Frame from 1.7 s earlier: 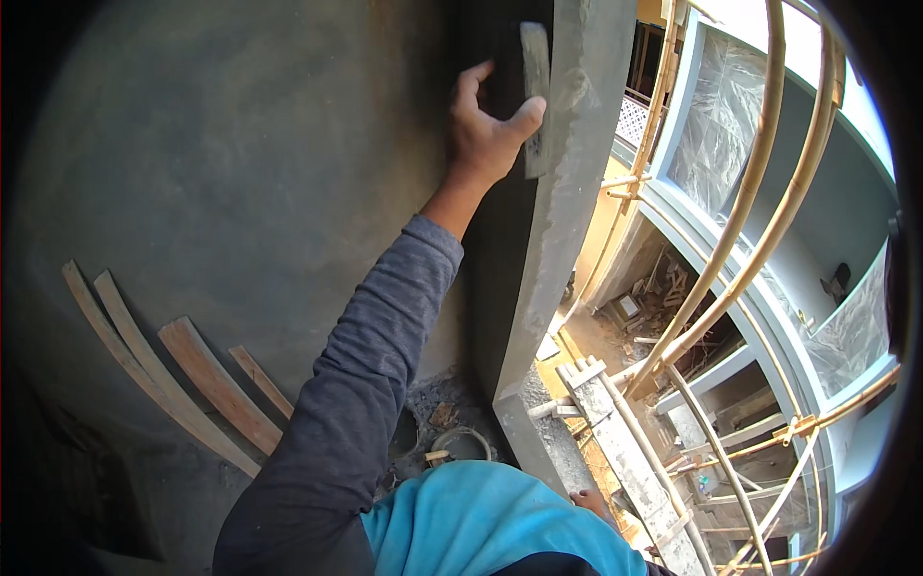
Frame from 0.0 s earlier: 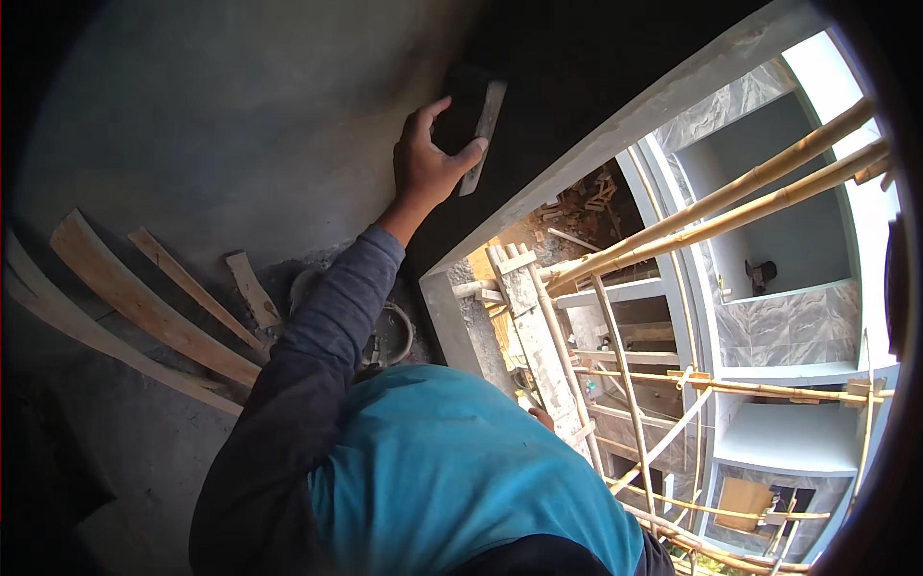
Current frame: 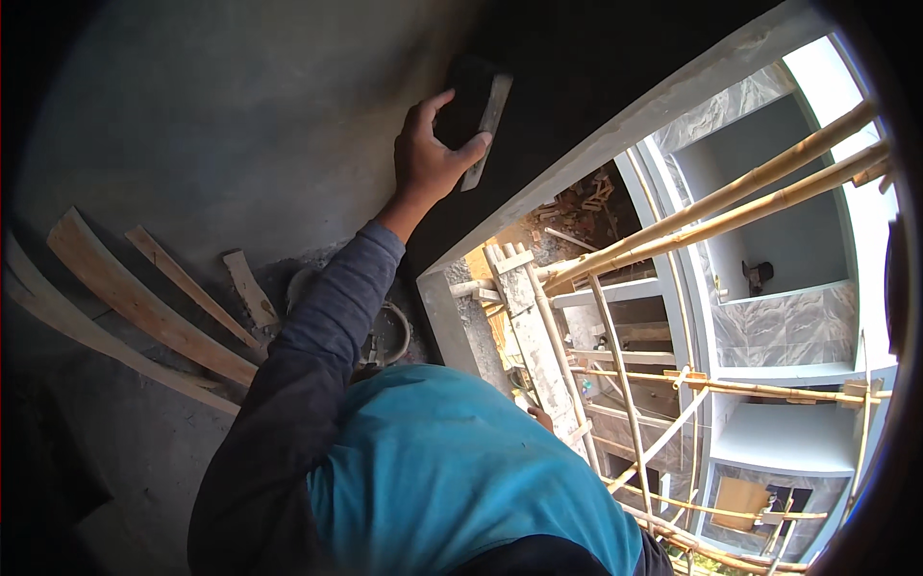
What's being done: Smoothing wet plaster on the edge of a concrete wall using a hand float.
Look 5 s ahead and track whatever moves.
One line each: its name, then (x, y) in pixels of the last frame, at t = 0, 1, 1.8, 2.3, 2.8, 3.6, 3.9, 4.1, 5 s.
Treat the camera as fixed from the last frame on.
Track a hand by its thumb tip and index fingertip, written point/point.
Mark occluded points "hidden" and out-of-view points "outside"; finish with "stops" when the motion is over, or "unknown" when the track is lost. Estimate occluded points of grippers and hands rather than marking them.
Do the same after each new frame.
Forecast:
dark rectangular hand float: (483, 128) (465, 198) (493, 15) hidden hidden hidden hidden hidden (361, 97)
left hand: (480, 134)/(444, 90) (469, 205)/(445, 162) (521, 14)/outside unknown
right hand: (519, 408)/(528, 405) (510, 414)/(520, 411) (478, 395)/(486, 392) (475, 388)/(480, 388) (473, 391)/(478, 392) (463, 368)/(464, 374) (463, 367)/(467, 372) (462, 354)/(465, 358) (457, 373)/(458, 377)

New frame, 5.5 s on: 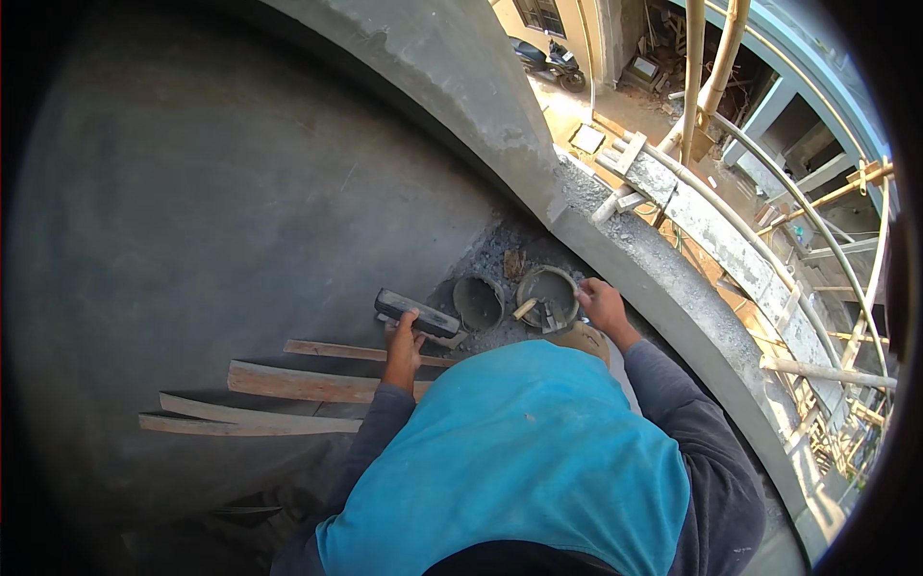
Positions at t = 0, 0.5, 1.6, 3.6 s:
dark rectangular hand float: (418, 315) (427, 330) (492, 309) (517, 189)
left hand: (413, 308)/(399, 307) (421, 331)/(426, 326) (517, 432)/(499, 435) (136, 250)/(115, 292)
right hand: (576, 293)/(581, 284) (447, 342)/(431, 318) (500, 325)/(500, 308) (508, 223)/(533, 143)

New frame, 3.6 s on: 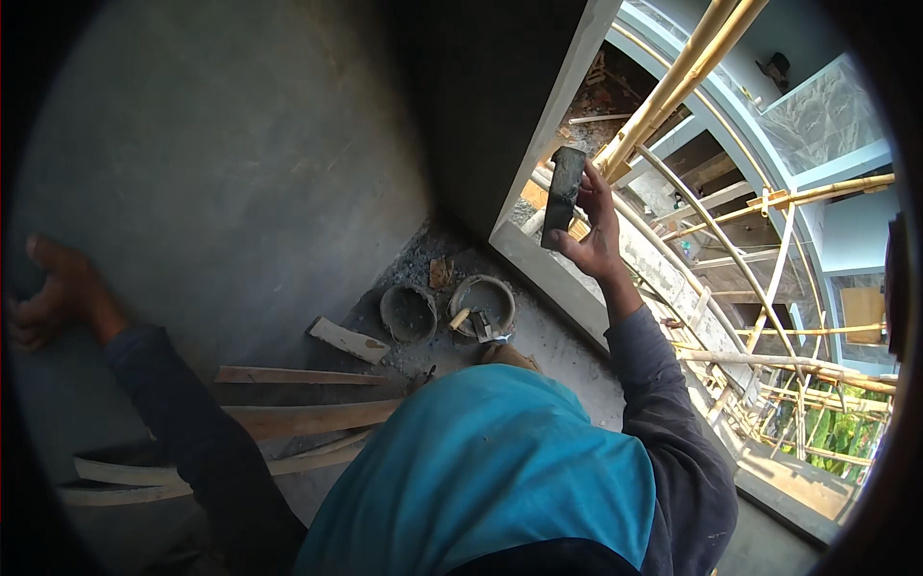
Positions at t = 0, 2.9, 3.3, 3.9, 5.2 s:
dark rectangular hand float: (562, 197) (548, 171) (533, 187) (530, 186) (516, 177)
right hand: (551, 230)/(583, 157) (544, 157)/(587, 147) (538, 172)/(566, 169) (510, 198)/(560, 181) (510, 191)/(501, 156)

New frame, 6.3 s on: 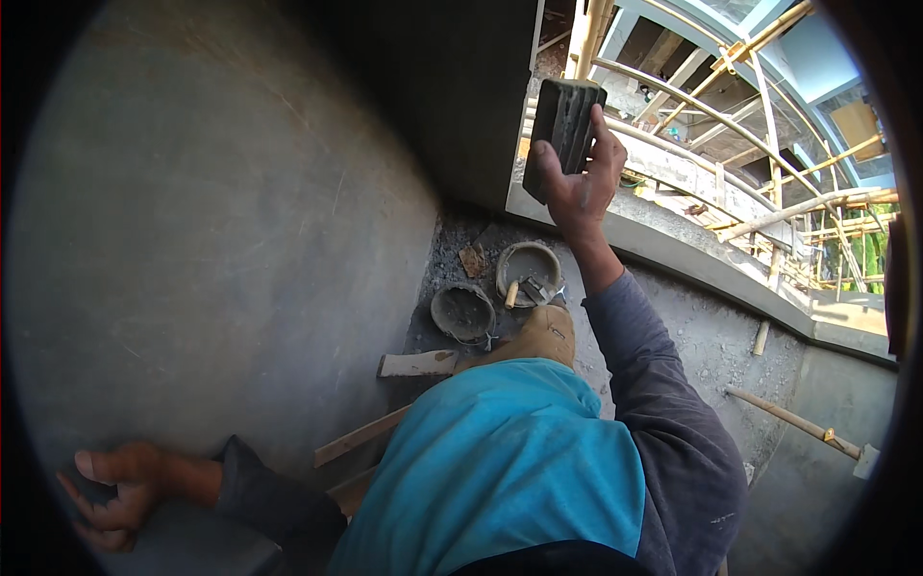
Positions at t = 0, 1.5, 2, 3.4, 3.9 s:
dark rectangular hand float: (564, 135) (530, 124) (508, 138) (491, 147) (518, 121)
left hand: (74, 444)/(62, 460) (72, 425)/(58, 445) (71, 425)/(58, 445) (69, 411)/(58, 435) (67, 417)/(61, 447)
right hand: (538, 144)/(588, 105) (523, 153)/(533, 108) (505, 154)/(493, 122) (485, 163)/(468, 129) (510, 118)/(540, 92)

